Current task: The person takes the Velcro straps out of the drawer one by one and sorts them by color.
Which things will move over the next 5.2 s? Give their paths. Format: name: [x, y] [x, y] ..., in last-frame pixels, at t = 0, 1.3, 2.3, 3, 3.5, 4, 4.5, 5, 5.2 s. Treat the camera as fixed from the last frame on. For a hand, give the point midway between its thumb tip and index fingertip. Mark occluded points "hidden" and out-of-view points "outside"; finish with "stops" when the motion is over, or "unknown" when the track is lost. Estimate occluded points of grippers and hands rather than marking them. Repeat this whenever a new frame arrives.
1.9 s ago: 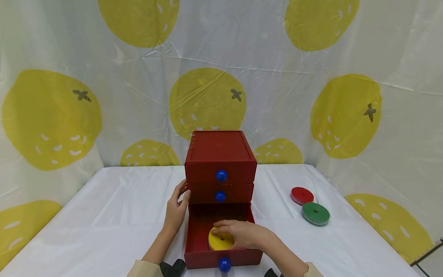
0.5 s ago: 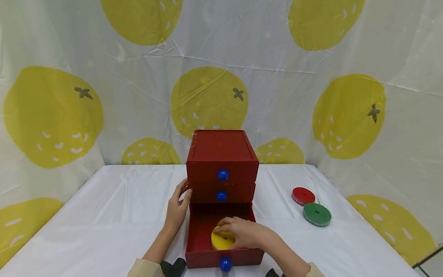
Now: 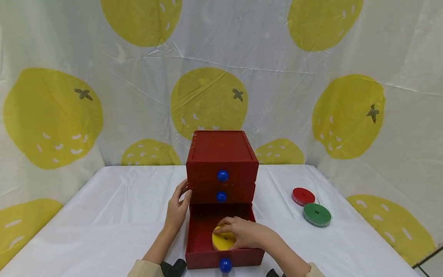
yellow Velcro strap roll: [224, 239] [234, 227] [238, 220] [240, 219] [241, 218] [246, 215] [254, 212] [258, 211] [260, 210]
right hand: [223, 246] [233, 232] [237, 225] [239, 224] [241, 222] [245, 218] [253, 215] [257, 214] [259, 213]

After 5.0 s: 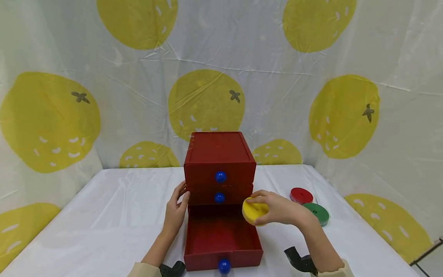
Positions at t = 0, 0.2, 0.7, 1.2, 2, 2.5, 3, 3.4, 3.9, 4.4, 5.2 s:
yellow Velcro strap roll: [256, 211] [258, 210] [259, 209] [259, 211] [271, 210] [285, 214] [301, 216] [312, 219] [322, 226] [329, 232] [331, 236]
right hand: [255, 215] [257, 214] [258, 213] [259, 215] [270, 214] [284, 218] [300, 219] [310, 222] [320, 229] [329, 235] [329, 238]

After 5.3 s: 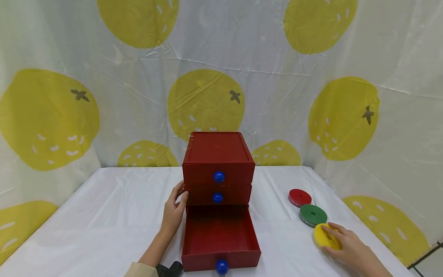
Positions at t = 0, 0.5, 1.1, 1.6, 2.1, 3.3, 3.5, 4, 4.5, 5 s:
right hand: [327, 239] [327, 240] [325, 238] [325, 239] [326, 238] [316, 225] [311, 223] [298, 220] [285, 218] [269, 223]

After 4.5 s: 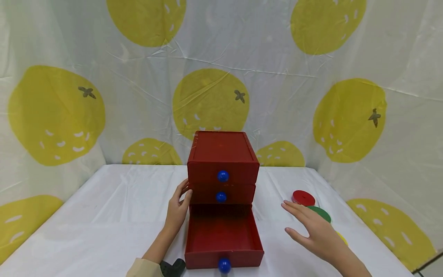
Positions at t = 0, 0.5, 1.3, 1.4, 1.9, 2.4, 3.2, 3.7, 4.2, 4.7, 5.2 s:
red drawer with blue knob: [223, 240] [223, 240] [223, 240] [223, 240] [223, 240] [223, 240] [223, 240] [224, 240] [223, 236] [223, 232] [222, 228]
right hand: [288, 219] [272, 223] [249, 236] [247, 238] [232, 254] [222, 269] outside outside [222, 276] [220, 268] [219, 259]

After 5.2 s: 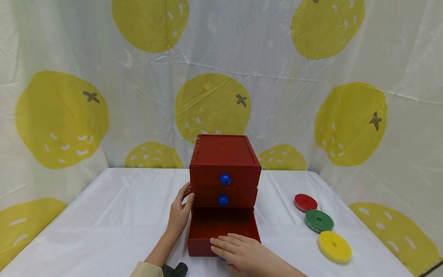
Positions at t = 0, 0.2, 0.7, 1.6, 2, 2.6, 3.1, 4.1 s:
red drawer with blue knob: [224, 231] [224, 231] [224, 229] [224, 221] [223, 219] stops
right hand: [221, 262] [223, 262] [228, 264] [229, 245] [228, 239] [226, 231] [225, 230] [233, 228]

